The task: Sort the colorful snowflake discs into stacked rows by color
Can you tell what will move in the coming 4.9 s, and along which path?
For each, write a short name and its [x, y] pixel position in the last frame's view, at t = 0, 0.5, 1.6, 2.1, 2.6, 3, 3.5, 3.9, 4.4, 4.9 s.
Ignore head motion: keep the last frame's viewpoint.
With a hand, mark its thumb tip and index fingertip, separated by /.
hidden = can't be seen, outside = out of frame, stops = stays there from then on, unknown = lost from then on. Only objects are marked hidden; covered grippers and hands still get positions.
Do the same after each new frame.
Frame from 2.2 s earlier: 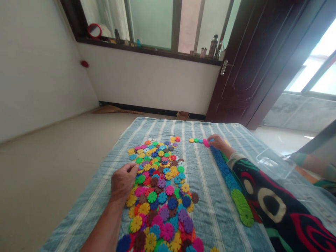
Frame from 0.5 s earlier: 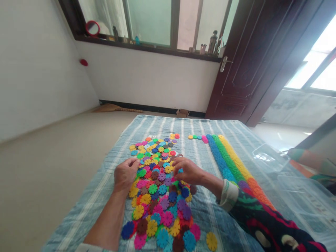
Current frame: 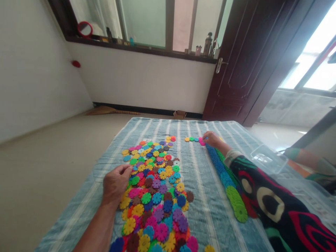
pink snowflake disc: [162, 232] [162, 232] [162, 232] [163, 230] [175, 196] [202, 145] stops
right hand: [205, 141]/[202, 142] [206, 142]/[204, 142] [162, 249]/[161, 230] [163, 236]/[165, 233] [173, 191]/[175, 194] [201, 143]/[200, 145] [204, 142]/[203, 143] [205, 142]/[204, 142] [205, 146]/[204, 145] [205, 145]/[203, 145]

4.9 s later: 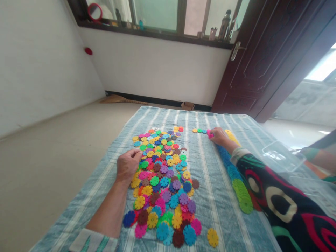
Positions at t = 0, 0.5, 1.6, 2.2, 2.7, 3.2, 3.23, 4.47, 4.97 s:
pink snowflake disc: [166, 195] [166, 195] [161, 206] [171, 188] [210, 136] [211, 137] stops
pink snowflake disc: [161, 204] [161, 204] [161, 204] [161, 204] [161, 204] [161, 204] [161, 204] [157, 212] [166, 193]
right hand: [212, 137]/[210, 136] [211, 138]/[208, 137] [162, 218]/[160, 207] [176, 185]/[176, 187] [214, 134]/[211, 135] [214, 135]/[212, 135] [215, 135]/[212, 135] [161, 215]/[160, 212] [168, 208]/[172, 204]

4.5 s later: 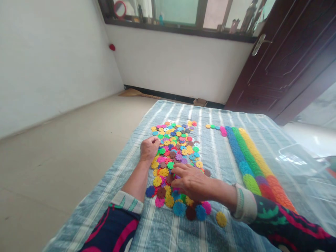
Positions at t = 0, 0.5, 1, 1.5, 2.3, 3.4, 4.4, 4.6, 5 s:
pink snowflake disc: [173, 187] [180, 174] [207, 148] [224, 132] hidden [225, 134] [225, 134] hidden hidden
pink snowflake disc: hidden hidden [183, 172] [183, 172] hidden [181, 170] [189, 157] [208, 138] [224, 133]
right hand: [176, 191]/[175, 189] [181, 187]/[185, 184] unknown

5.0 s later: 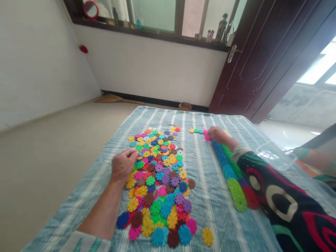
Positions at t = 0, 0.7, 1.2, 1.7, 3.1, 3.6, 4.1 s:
pink snowflake disc: [162, 191] [162, 191] [162, 191] [162, 191] [208, 139] stops
right hand: [209, 135]/[207, 138] [210, 135]/[207, 136] [208, 140]/[207, 142] [173, 179]/[174, 181] [211, 136]/[211, 140] unknown

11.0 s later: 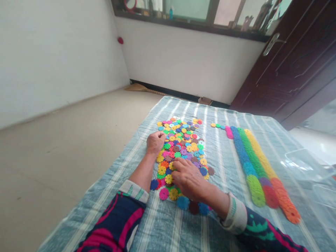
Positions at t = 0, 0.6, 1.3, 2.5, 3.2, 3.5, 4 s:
pink snowflake disc: [164, 194] [168, 188] hidden [221, 134] [231, 134] stops
right hand: [172, 180]/[175, 183] [167, 184]/[171, 183] [158, 190]/[163, 183] [219, 133]/[218, 135] [232, 134]/[229, 134] [222, 136]/[219, 136] [168, 185]/[171, 185]

